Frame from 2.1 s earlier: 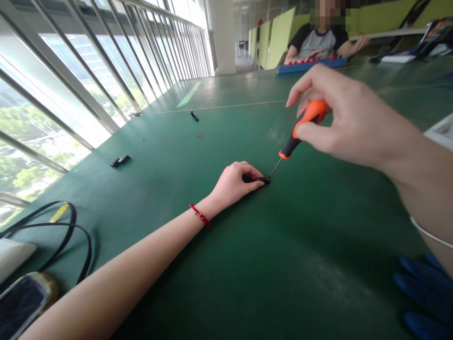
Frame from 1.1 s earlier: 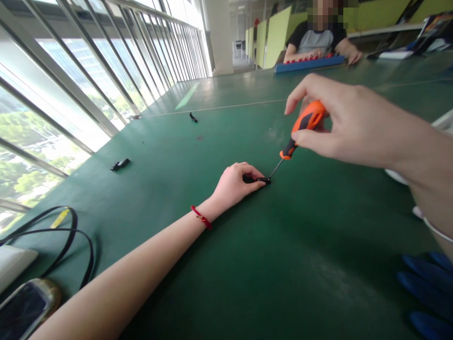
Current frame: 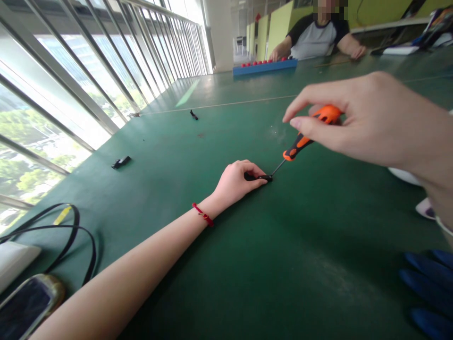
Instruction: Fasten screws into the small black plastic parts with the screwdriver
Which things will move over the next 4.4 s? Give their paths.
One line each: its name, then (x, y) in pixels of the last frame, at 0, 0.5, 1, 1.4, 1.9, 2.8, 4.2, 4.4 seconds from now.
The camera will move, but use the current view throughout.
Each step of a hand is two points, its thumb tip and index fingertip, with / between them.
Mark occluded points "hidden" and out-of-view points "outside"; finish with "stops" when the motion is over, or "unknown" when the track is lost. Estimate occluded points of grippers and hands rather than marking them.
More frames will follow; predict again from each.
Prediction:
orange and black screwdriver: (304, 139) (302, 137) (301, 136) (298, 136) (300, 137) (304, 140) (300, 134) (306, 128)
right hand: (295, 128)/(293, 123) (290, 130)/(291, 121) (297, 132)/(292, 114) (289, 132)/(296, 126) unknown

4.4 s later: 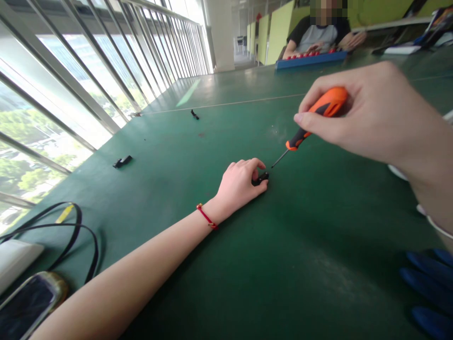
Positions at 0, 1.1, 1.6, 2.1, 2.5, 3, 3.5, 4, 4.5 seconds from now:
orange and black screwdriver: (308, 127) (305, 133) (303, 135) (304, 134) (310, 136) (304, 134) (309, 137) (310, 136) (303, 135)
left hand: (267, 183)/(265, 173) (269, 180)/(271, 180) stops
right hand: (297, 123)/(304, 126) (300, 118)/(297, 120) (295, 130)/(298, 124) (299, 127)/(298, 117) (295, 124)/(300, 123) (295, 124)/(298, 118) (296, 122)/(304, 125) (294, 126)/(302, 124) (296, 131)/(296, 114)

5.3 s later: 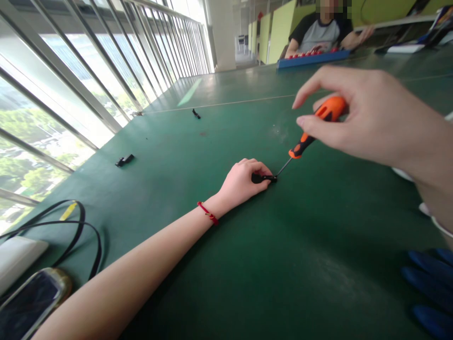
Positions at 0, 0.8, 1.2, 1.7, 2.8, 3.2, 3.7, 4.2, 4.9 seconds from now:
orange and black screwdriver: (309, 135) (306, 134) (311, 135) (307, 135) (308, 136) (306, 135) (310, 137) (326, 129) (285, 167)
right hand: (298, 126)/(300, 112) (296, 122)/(302, 121) (298, 121)/(305, 122) (296, 126)/(301, 120) (303, 126)/(300, 122) (298, 131)/(295, 110) (299, 131)/(297, 125) (320, 118)/(311, 139) (281, 181)/(277, 174)

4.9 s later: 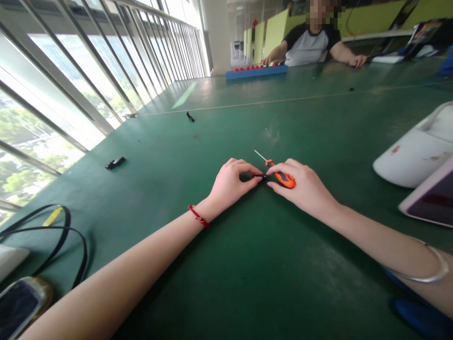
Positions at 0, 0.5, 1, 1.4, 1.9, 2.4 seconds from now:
small black plastic part: (254, 176) (254, 177) (259, 177) (259, 179) (255, 178) (127, 158)
left hand: (259, 178)/(262, 177) (261, 180)/(263, 179) (262, 179)/(264, 177) (260, 182)/(260, 181) (253, 184)/(255, 183) (134, 165)/(129, 163)

